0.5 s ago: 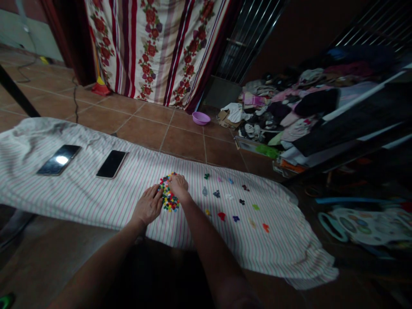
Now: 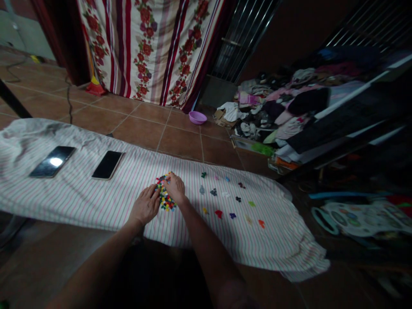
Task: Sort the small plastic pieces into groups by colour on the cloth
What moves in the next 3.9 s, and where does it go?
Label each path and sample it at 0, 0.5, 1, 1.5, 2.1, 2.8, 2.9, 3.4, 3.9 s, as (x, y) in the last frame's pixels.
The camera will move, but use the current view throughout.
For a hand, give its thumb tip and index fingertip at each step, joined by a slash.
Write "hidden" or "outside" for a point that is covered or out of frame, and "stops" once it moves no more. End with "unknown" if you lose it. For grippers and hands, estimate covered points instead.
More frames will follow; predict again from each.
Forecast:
small dark grey plastic piece: (165, 179) (185, 182) (216, 192) (215, 194) (215, 194) hidden hidden hidden hidden
right hand: (166, 181)/(166, 180) (183, 184)/(181, 183) (217, 195)/(215, 193) (217, 197)/(215, 198) (218, 197)/(214, 196) (216, 195)/(213, 192) (212, 192)/(208, 191) (181, 187)/(176, 186) (164, 181)/(161, 180)

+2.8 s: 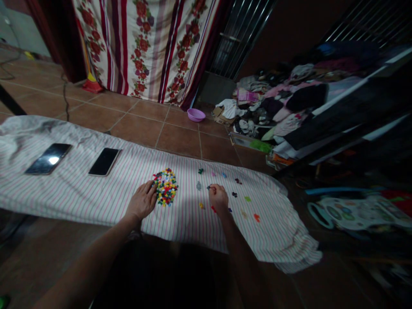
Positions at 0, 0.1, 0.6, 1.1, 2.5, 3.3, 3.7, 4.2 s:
small dark grey plastic piece: hidden hidden hidden hidden (159, 176) (162, 174) (168, 172) (178, 176)
right hand: (213, 190)/(209, 188) (208, 188)/(205, 186) (178, 183)/(173, 182) (161, 177)/(158, 176) (162, 178)/(158, 176) (165, 177)/(162, 175) (167, 173)/(167, 172) (178, 175)/(179, 174)

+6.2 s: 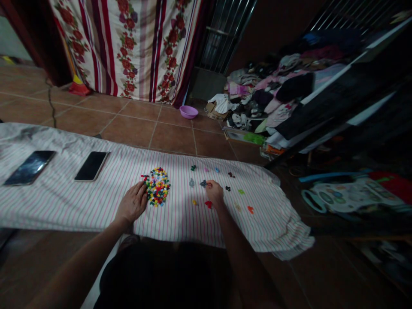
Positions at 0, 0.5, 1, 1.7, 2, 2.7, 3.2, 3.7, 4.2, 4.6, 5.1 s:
small dark grey plastic piece: hidden hidden hidden hidden hidden hidden hidden (144, 180) (154, 180) (182, 178) (207, 185)
left hand: (146, 195)/(148, 187) (146, 195)/(148, 186) (146, 195)/(148, 186) (147, 195)/(148, 186) (147, 195)/(148, 186) (143, 194)/(146, 183) (138, 193)/(140, 183) stops
right hand: (209, 187)/(205, 184) (201, 185)/(203, 178) (203, 184)/(202, 178) (208, 180)/(205, 177) (198, 179)/(193, 177) (156, 182)/(152, 182) (146, 182)/(144, 183) (145, 182)/(144, 182) (158, 183)/(155, 181) (184, 182)/(181, 180) (209, 188)/(207, 185)

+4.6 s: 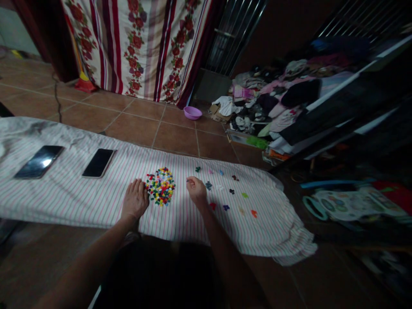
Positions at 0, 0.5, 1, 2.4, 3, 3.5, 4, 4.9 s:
small dark grey plastic piece: (187, 179) (211, 187) (210, 188) hidden hidden hidden hidden hidden
right hand: (189, 184)/(186, 181) (214, 191)/(212, 187) (213, 192)/(210, 189) (205, 188)/(208, 181) (206, 187)/(207, 181) (197, 183)/(194, 181) (162, 193)/(161, 191) (162, 191)/(159, 189)

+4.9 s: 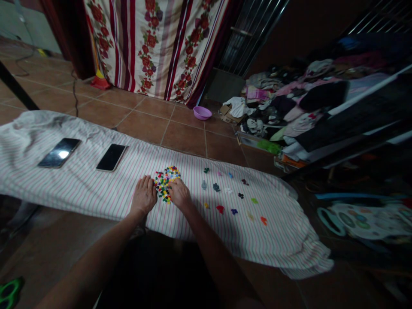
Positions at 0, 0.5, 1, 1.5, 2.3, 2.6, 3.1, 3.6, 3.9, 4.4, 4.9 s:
small dark grey plastic piece: hidden hidden (168, 182) (171, 182) (197, 181) (217, 185) (219, 185) (220, 186) hidden hidden hidden
right hand: (169, 189)/(167, 187) (169, 188)/(167, 186) (169, 187)/(168, 185) (173, 185)/(172, 184) (198, 182)/(199, 181) (219, 186)/(218, 185) (222, 187)/(219, 187) (223, 188)/(219, 186) (223, 190)/(219, 187) (219, 185)/(215, 182) (183, 190)/(179, 189)

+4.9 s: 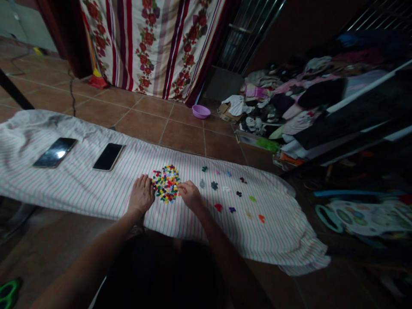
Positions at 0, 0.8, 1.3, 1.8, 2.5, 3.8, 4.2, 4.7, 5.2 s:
small pale pink plastic piece: hidden hidden (168, 184) (180, 180) (220, 174) hidden hidden hidden hidden
right hand: (181, 188)/(176, 188) (170, 187)/(169, 188) (169, 187)/(170, 187) (180, 180)/(179, 183) (223, 177)/(222, 177) (202, 174)/(197, 173) (175, 177)/(172, 177) (168, 176)/(165, 176) (168, 177)/(166, 176)

